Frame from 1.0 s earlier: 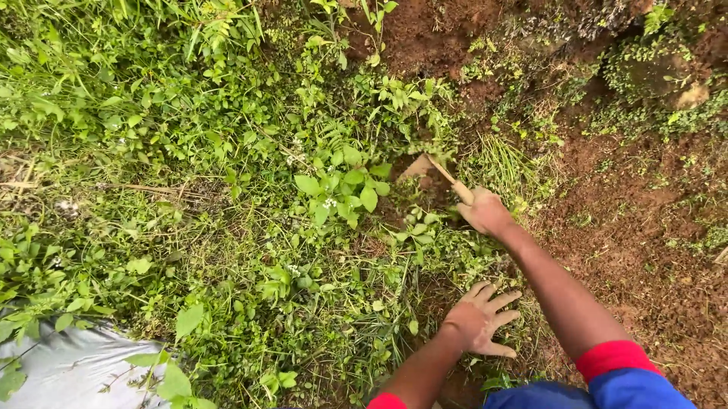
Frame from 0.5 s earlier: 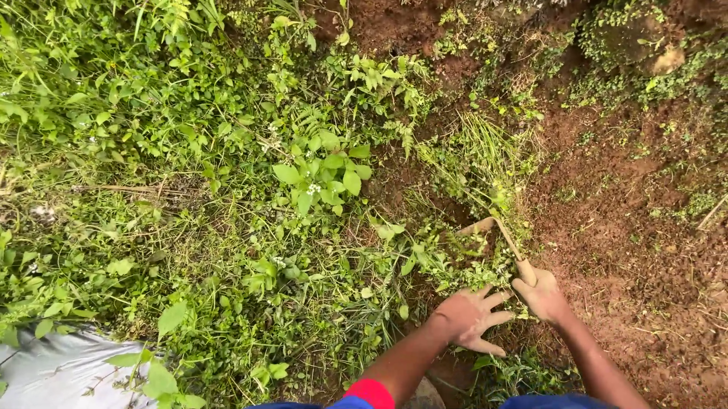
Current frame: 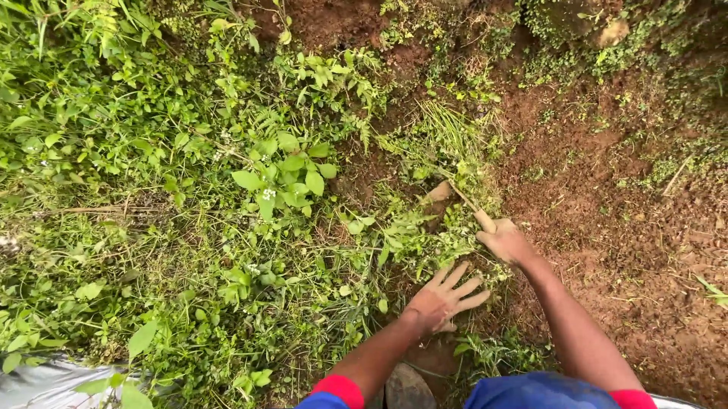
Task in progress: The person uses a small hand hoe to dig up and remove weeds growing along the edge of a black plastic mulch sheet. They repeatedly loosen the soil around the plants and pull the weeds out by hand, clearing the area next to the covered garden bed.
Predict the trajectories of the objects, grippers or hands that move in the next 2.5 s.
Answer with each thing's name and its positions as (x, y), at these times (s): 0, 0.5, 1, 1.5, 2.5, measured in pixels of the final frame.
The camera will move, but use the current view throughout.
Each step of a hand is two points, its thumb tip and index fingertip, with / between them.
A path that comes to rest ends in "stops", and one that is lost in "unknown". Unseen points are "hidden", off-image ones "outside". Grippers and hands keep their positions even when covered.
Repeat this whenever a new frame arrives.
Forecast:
small hand hoe: (464, 198) (475, 243) (509, 131) (532, 263) (543, 258)
clump of green weeds: (449, 244) (454, 248) (461, 254) (478, 274) (486, 279)
left hand: (459, 333)/(491, 291) (457, 316)/(471, 259) (460, 317)/(464, 269) (457, 325)/(472, 273) (457, 335)/(474, 276)
right hand: (479, 238)/(486, 245) (486, 283)/(490, 287) (497, 188)/(506, 213) (518, 304)/(518, 312) (530, 301)/(528, 304)

